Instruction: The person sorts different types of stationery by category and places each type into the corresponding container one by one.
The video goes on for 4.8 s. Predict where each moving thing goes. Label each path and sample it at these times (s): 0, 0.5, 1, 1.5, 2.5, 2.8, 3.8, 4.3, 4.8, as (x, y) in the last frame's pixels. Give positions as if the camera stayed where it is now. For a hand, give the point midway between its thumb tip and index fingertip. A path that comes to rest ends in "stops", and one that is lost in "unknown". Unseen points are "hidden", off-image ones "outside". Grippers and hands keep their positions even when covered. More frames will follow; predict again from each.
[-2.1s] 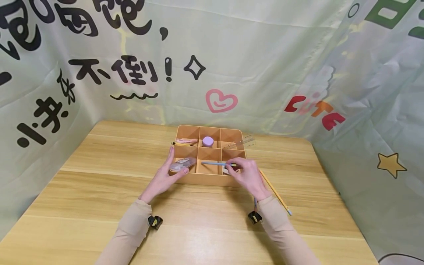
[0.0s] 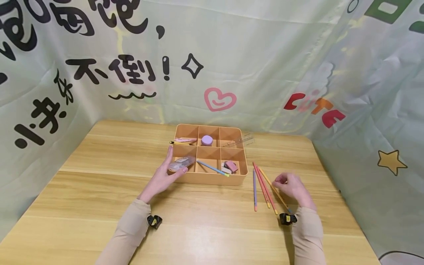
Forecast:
yellow pencil: (274, 190) (274, 190) (275, 190) (276, 190) (276, 166) (276, 161) (255, 157) (241, 164) (231, 167)
right hand: (279, 185) (281, 192) (281, 193) (281, 191) (281, 170) (281, 165) (265, 162) (248, 168) (237, 170)

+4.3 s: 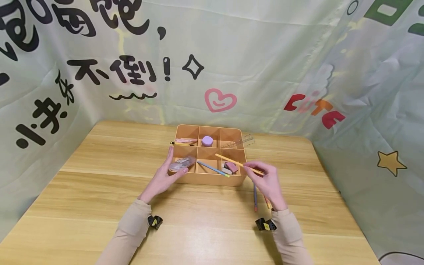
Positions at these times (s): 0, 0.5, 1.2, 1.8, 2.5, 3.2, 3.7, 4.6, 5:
yellow pencil: (241, 165) (231, 168) (219, 167) (215, 166) stops
right hand: (248, 168) (238, 170) (227, 169) (224, 166) (233, 164) (268, 165) (263, 182) (258, 196) (258, 197)

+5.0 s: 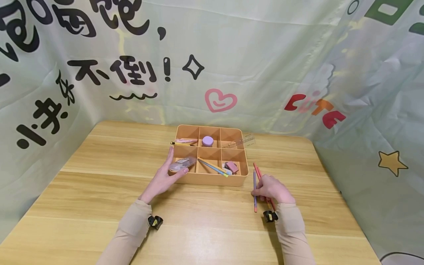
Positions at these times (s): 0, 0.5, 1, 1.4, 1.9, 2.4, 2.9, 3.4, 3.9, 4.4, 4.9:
purple pencil: (255, 191) (255, 191) (256, 180) (260, 166) (264, 160) (263, 153) (257, 150) (241, 159) (227, 164) (222, 165) (218, 164)
right hand: (258, 197) (258, 196) (261, 183) (263, 171) (265, 166) (266, 158) (262, 155) (246, 162) (232, 167) (228, 168) (227, 169)

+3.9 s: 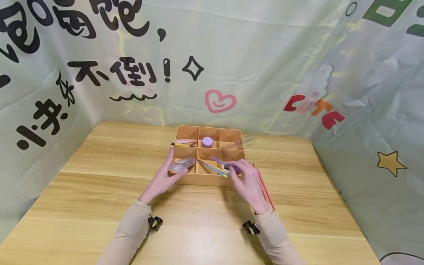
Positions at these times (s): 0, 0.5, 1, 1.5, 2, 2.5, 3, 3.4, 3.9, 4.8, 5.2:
purple pencil: (227, 164) (222, 166) stops
right hand: (232, 167) (227, 169) (226, 170) (225, 170) (250, 159) (266, 172) (264, 187) (264, 190) (265, 191) (266, 190) (268, 188)

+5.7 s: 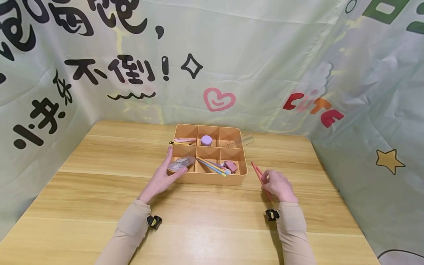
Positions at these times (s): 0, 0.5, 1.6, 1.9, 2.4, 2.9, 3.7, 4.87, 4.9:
red pencil: (262, 183) (262, 183) (266, 158) (267, 153) (265, 149) (258, 149) (236, 153) (223, 162) (223, 162)
right hand: (268, 186) (267, 186) (271, 164) (273, 158) (274, 155) (267, 154) (248, 159) (233, 167) (233, 167)

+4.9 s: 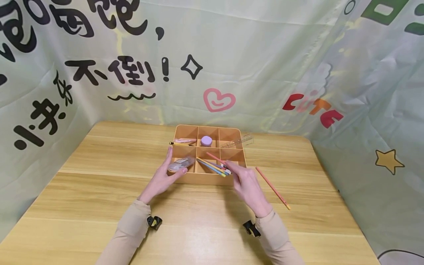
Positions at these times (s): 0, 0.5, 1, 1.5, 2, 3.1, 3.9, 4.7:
red pencil: (223, 163) (215, 167) stops
red pencil: (273, 188) (273, 188) (273, 188) (273, 188) (273, 188) (274, 188) (273, 188) (275, 172)
right hand: (233, 167) (229, 165) (252, 160) (269, 179) (277, 190) (281, 197) (281, 196) (281, 180)

